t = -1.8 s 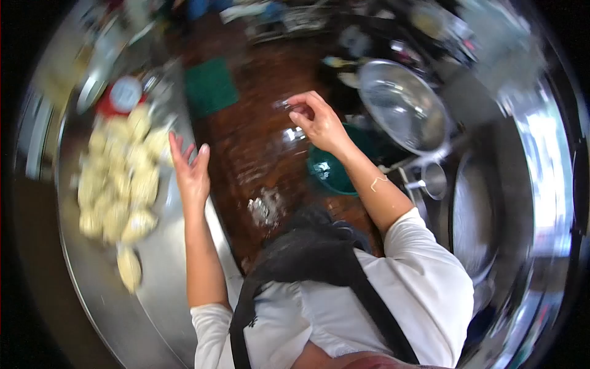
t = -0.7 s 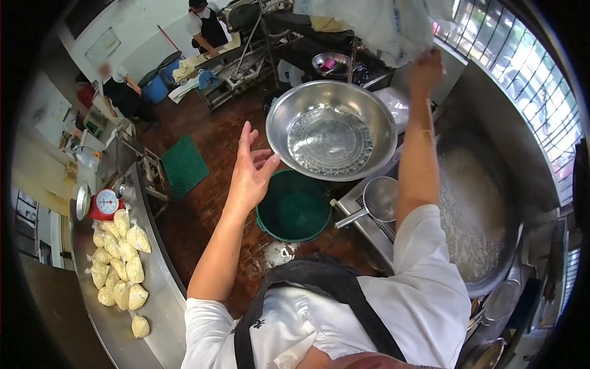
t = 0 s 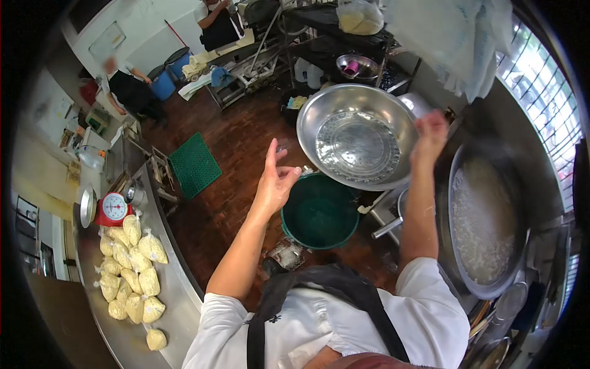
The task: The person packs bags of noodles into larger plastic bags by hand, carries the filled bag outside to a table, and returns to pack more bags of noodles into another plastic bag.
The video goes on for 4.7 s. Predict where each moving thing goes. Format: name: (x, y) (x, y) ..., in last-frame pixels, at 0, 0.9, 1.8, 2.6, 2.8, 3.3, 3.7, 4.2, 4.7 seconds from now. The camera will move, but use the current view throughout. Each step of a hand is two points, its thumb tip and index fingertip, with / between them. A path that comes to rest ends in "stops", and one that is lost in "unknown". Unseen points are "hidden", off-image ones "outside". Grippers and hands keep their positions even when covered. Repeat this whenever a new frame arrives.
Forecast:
large clear plastic bag of noodle packs: (360, 17) (360, 17) (353, 14) (327, 19) (270, 71) (148, 260) (166, 310) (156, 307) (160, 310)
left hand: (297, 170)/(272, 142) (223, 108)/(219, 91) (347, 6)/outside outside (295, 17)/(293, 21) (81, 239)/(83, 244) (159, 316)/(161, 316) (145, 330)/(148, 328) (141, 335)/(142, 334)
right hand: (424, 118)/(432, 112) (263, 112)/(265, 109) (304, 80)/(306, 82) (259, 79)/(266, 85) (237, 96)/(246, 120) (129, 233)/(128, 248) (154, 231)/(156, 236) (150, 296)/(133, 297) (158, 320)/(161, 316)

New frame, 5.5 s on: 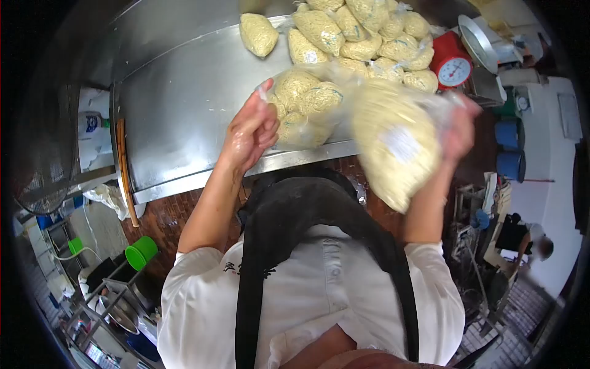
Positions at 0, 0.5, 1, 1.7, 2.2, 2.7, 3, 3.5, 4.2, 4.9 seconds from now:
large clear plastic bag of noodle packs: (304, 106) (315, 100) (309, 112) (305, 100) (326, 94) (308, 111) (302, 105) (308, 113) (328, 114) (320, 111)
small bag of yellow noodles: (395, 143) (386, 113) (333, 76) (284, 105) (284, 105) hidden hidden hidden hidden hidden
small bag of yellow noodles: (369, 11) (369, 11) (369, 11) (369, 11) (361, 8) (326, 74) (324, 108) stops
left hand: (259, 102)/(271, 84) (268, 93)/(267, 81) (232, 74)/(262, 69) (199, 74)/(249, 65) (261, 82)/(262, 77) (233, 67)/(262, 67) (227, 77)/(255, 76) (262, 74)/(274, 72) (321, 83)/(319, 78) (291, 87)/(291, 80)
right hand: (453, 109)/(444, 95) (405, 118)/(408, 120) (379, 116)/(374, 115) (385, 48)/(376, 66) outside (370, 38)/(357, 40) (332, 82)/(328, 75) (361, 104)/(363, 92) (378, 72)/(378, 68) (344, 121)/(350, 98)

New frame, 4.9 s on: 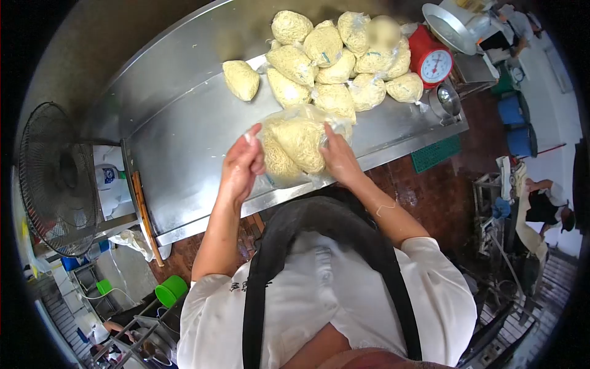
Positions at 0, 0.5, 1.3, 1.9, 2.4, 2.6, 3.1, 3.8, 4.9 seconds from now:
large clear plastic bag of noodle packs: (297, 148) (303, 149) (317, 128) (291, 137) (282, 142) (286, 149) (274, 153) (287, 143) (288, 142)
small bag of yellow noodles: (367, 92) (367, 92) (369, 83) (362, 78) (253, 160) (257, 152) (256, 137) stops
left hand: (257, 137)/(262, 128) (265, 144)/(270, 134) (260, 122)/(274, 122) (227, 126)/(243, 121) (222, 148)/(236, 139) (244, 167)/(244, 157) (260, 114)/(241, 94) (230, 159)/(235, 166) (237, 158)/(242, 148)
right hand: (325, 150)/(327, 126) (350, 132)/(352, 128) (364, 84)/(372, 83) (394, 64)/(389, 62) (239, 150)/(243, 122) (245, 134)/(249, 113) (254, 86)/(260, 69) (321, 70)/(328, 58) outside

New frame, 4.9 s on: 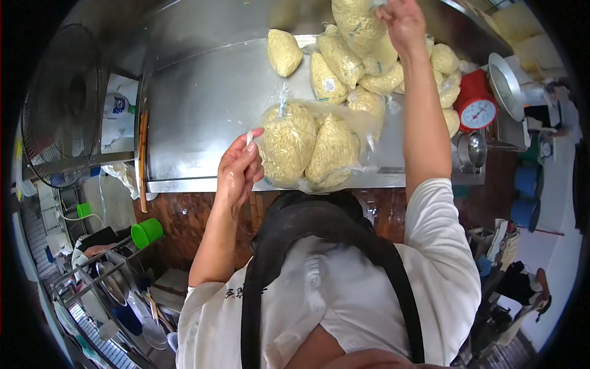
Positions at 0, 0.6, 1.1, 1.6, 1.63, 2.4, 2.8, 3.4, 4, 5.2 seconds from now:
large clear plastic bag of noodle packs: (313, 146) (313, 141) (308, 151) (311, 149) (311, 147) (290, 158) (284, 156) (310, 136) (285, 150) (265, 148)
small bag of yellow noodles: (360, 23) (302, 178) (315, 177) (333, 151) (331, 148) (320, 147) (320, 147) (320, 147) (320, 147) hidden
small bag of yellow noodles: (423, 82) (423, 82) (423, 82) (423, 82) (423, 82) (423, 82) (423, 82) (425, 83) (429, 79) (302, 139)
left hand: (254, 144)/(262, 132) (292, 169)/(279, 126) (305, 168)/(276, 141) (304, 152)/(303, 132) (300, 152)/(300, 133) (232, 160)/(248, 143) (245, 164)/(258, 139) (257, 158)/(263, 141) (213, 147)/(230, 131) (218, 164)/(227, 154)
right hand: outside (311, 158)/(307, 148) (338, 157)/(347, 148) (339, 133)/(351, 120) (340, 130)/(351, 119) (358, 133)/(355, 126) (326, 160)/(332, 150) (440, 84)/(453, 88) (467, 91)/(463, 94) (325, 128)/(327, 135)

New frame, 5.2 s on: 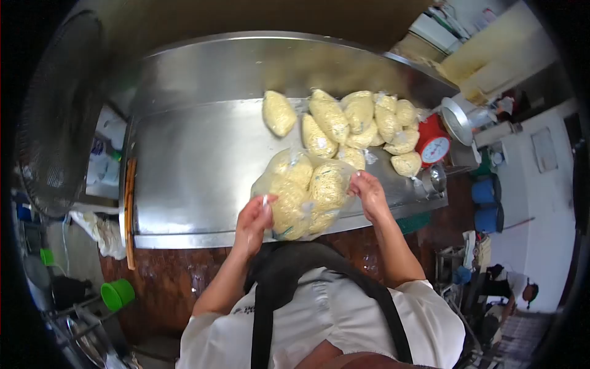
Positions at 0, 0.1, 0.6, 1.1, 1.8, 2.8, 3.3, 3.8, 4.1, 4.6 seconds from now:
large clear plastic bag of noodle packs: (302, 194) (298, 192) (219, 115) (213, 116) hidden hidden hidden hidden hidden hidden
left hand: (269, 206)/(274, 198) (254, 187)/(260, 180) (174, 56)/(182, 64) (204, 103)/(191, 93) (367, 246)/(373, 233) outside unknown
right hand: (350, 175)/(349, 180) (339, 165)/(338, 172) (242, 55)/(242, 55) (230, 80)/(234, 75) (427, 309)/(433, 303) unknown

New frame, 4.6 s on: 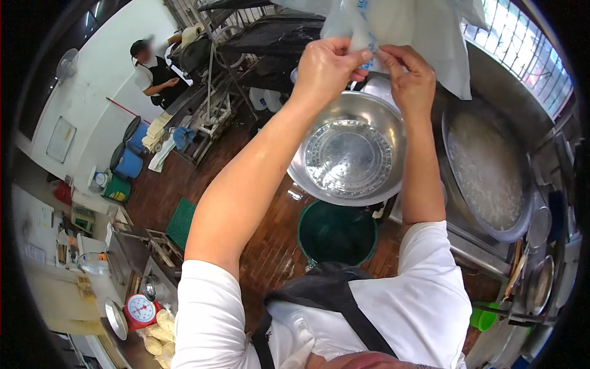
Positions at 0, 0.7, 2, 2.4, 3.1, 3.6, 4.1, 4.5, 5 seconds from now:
clear plastic bag with blue print: (364, 32) (370, 21) (256, 209) (199, 292) (191, 335) (178, 357) (192, 365) outside outside
left hand: (369, 52)/(364, 53) (374, 37)/(361, 40) (221, 203)/(219, 206) (191, 300)/(187, 300) (199, 348)/(198, 343) (196, 364)/(197, 364) outside outside outside
right hand: (380, 54)/(385, 47) (378, 56)/(381, 47) (284, 165)/(278, 158) (199, 281)/(203, 278) (205, 348)/(199, 341) (195, 361)/(188, 361) outside outside outside

